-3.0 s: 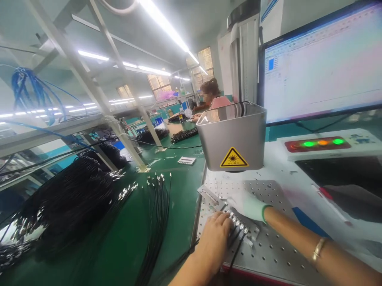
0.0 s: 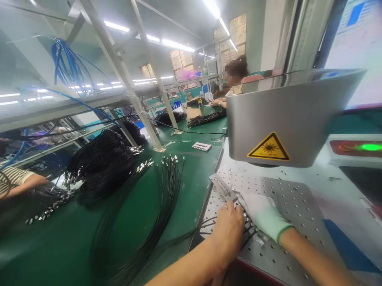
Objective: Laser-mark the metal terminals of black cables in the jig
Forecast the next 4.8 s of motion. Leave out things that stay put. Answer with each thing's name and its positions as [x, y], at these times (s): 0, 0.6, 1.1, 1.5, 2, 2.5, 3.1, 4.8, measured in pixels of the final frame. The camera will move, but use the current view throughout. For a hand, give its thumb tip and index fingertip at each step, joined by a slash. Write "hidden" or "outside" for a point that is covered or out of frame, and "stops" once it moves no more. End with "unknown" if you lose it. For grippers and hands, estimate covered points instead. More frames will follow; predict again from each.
bunch of black cables with metal terminals: [246, 229] [245, 230] [246, 231] [245, 231] [241, 230] [239, 228] [241, 230] [236, 225]
left hand: [235, 231]/[239, 221] [238, 232]/[238, 223] [238, 233]/[239, 225] [233, 230]/[235, 219] [232, 215]/[230, 216] [233, 213]/[231, 221] [234, 214]/[232, 220] [227, 214]/[227, 216]

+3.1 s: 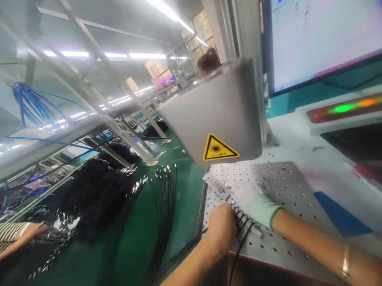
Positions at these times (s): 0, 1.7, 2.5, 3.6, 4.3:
left hand: [231, 213]/[231, 218] [224, 215]/[225, 216] [229, 221]/[229, 215] [227, 223]/[231, 216] [232, 221]/[231, 217]

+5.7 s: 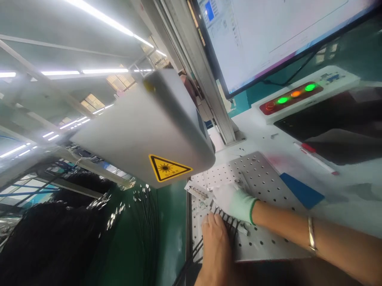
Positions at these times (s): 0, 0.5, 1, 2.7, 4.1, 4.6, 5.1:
bunch of black cables with metal terminals: [229, 226] [227, 230] [229, 226] [224, 239] [217, 243] [216, 235] hidden
hinged metal jig: [215, 203] [213, 204] [214, 206] hidden [219, 217] [224, 210] [226, 196]
left hand: [212, 228]/[220, 225] [213, 227]/[220, 225] [218, 233]/[224, 227] [215, 237]/[225, 234] [189, 201]/[190, 189] [199, 270]/[203, 251] unknown

